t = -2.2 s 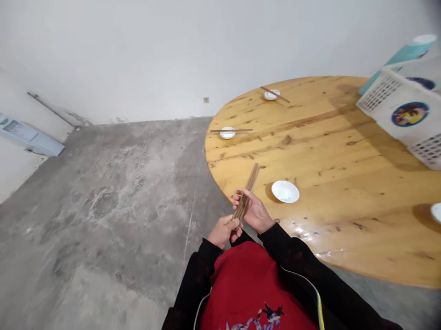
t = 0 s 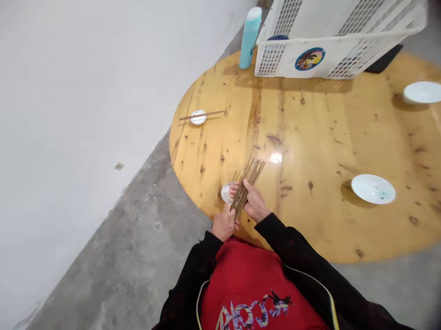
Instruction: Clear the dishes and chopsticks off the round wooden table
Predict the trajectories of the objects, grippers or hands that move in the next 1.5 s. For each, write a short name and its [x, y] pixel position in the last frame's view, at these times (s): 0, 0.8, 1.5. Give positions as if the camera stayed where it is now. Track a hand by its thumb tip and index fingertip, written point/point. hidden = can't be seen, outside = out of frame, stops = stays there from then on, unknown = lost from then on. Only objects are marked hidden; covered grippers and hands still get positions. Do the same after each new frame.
bundle of wooden chopsticks: [247, 187] [266, 184] [230, 161]
left hand: [234, 209]/[237, 212] [186, 134]/[186, 132] [187, 127]/[188, 130]
right hand: [242, 177]/[238, 184] [256, 174]/[257, 188] [225, 149]/[226, 162]

